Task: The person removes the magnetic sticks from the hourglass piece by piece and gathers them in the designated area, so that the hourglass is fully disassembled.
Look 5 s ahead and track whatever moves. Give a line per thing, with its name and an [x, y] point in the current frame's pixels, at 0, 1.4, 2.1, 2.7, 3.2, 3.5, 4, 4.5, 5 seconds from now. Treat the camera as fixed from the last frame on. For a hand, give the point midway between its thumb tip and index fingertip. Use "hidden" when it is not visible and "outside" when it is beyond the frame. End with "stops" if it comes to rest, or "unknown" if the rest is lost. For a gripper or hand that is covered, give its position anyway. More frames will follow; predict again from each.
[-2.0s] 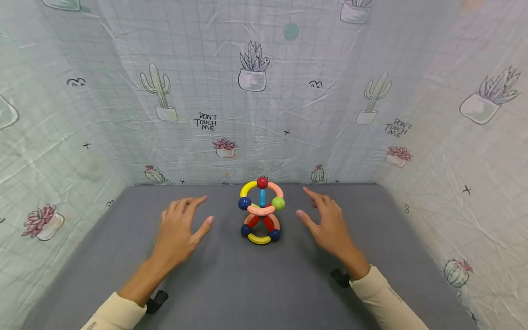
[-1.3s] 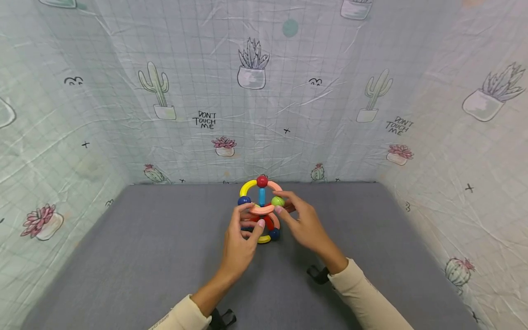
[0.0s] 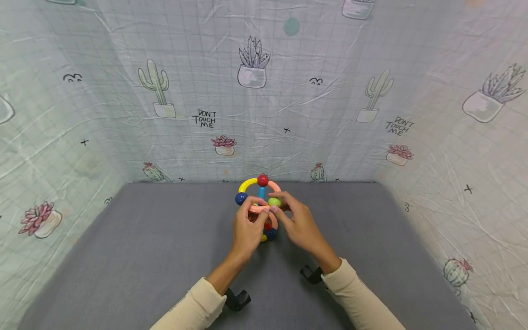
pink curved magnetic stick: [259, 209] [248, 215] [227, 225] [177, 235] [135, 246] [127, 254] [126, 257] stops
left hand: [267, 207] [248, 212] [229, 223] [180, 233] [138, 243] [132, 251] [136, 246] [192, 223] [256, 212]
right hand: [268, 202] [267, 201] [267, 202] [268, 202] [268, 202] [268, 202] [272, 200] [279, 194] [275, 199]

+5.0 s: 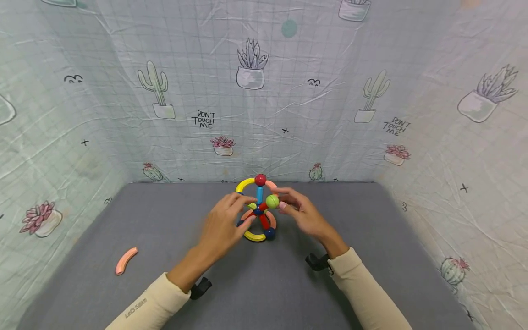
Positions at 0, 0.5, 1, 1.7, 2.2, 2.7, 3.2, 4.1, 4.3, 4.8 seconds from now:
green magnetic ball: [272, 202] [273, 202] [272, 202] [269, 202] [266, 205] [261, 205] [217, 193] [181, 198] stops
left hand: [254, 212] [272, 203] [271, 201] [270, 199] [265, 203] [259, 205] [215, 194] [179, 199] [178, 200] [182, 193]

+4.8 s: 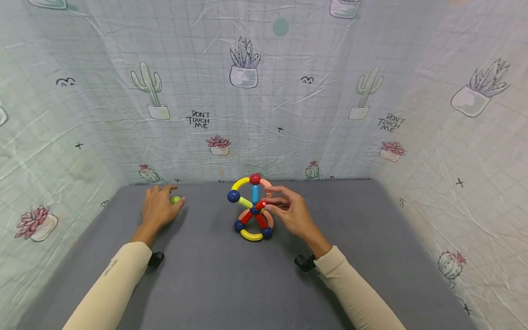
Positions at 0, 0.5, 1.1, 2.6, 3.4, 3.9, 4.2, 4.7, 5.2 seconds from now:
red straight magnetic stick: [260, 205] [258, 206] [259, 205] [304, 204] [338, 214] [341, 217] stops
left hand: [178, 193] [225, 188] [253, 207] [257, 210] [264, 214] [264, 212] [265, 211] [247, 210] [206, 221]
right hand: [263, 199] [261, 201] [257, 205] [303, 204] [337, 218] [343, 218] [333, 210] [291, 205] [256, 215]

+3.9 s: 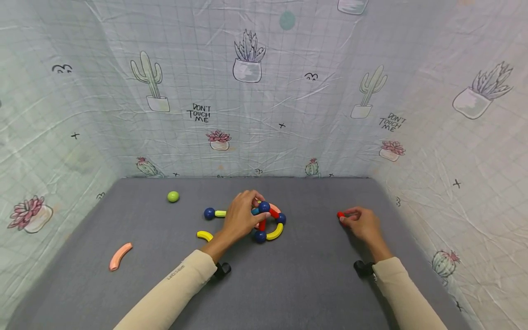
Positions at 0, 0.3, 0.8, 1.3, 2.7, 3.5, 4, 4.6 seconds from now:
yellow curved magnetic stick: [206, 236] [206, 236] [206, 236] [206, 236] [189, 237] [135, 249] stops
left hand: [264, 208] [265, 208] [248, 206] [206, 217] [183, 239] [125, 255] [137, 244] [192, 214]
right hand: [342, 216] [333, 208] [292, 202] [257, 212] [259, 204] [260, 203] [259, 204] [229, 205]

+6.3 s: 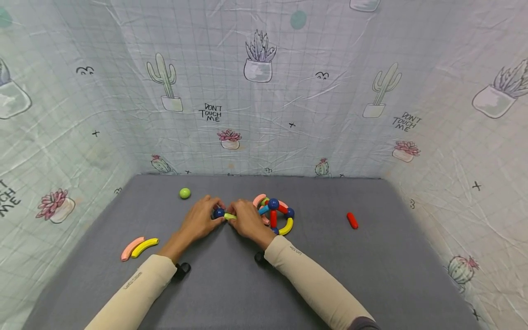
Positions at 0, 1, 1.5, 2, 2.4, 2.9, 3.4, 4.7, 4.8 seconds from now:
dark blue magnetic ball: [219, 213] [206, 188] [203, 189] [201, 192] stops
lime straight magnetic stick: [230, 216] [257, 192] [307, 195] [348, 209] [364, 220] hidden hidden [368, 223] [368, 223]
left hand: [222, 215] [210, 189] [206, 190] [202, 193] [202, 194] [203, 192] [226, 196] [253, 207] [254, 207]
right hand: [226, 218] [252, 193] [304, 196] [346, 210] [362, 222] [362, 216] [334, 203] [267, 204] [268, 204]

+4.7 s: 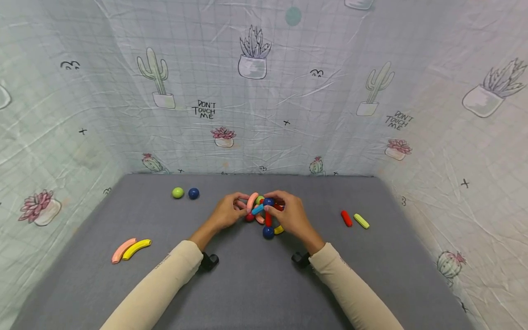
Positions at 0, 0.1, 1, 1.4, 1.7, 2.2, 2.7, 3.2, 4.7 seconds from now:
pink curved magnetic stick: [252, 200] [252, 200] [253, 198] [246, 194] [227, 199] [186, 218] [153, 239] hidden [165, 239]
left hand: [248, 205] [249, 206] [249, 202] [241, 199] [221, 204] [178, 224] [147, 243] [165, 232] [252, 213]

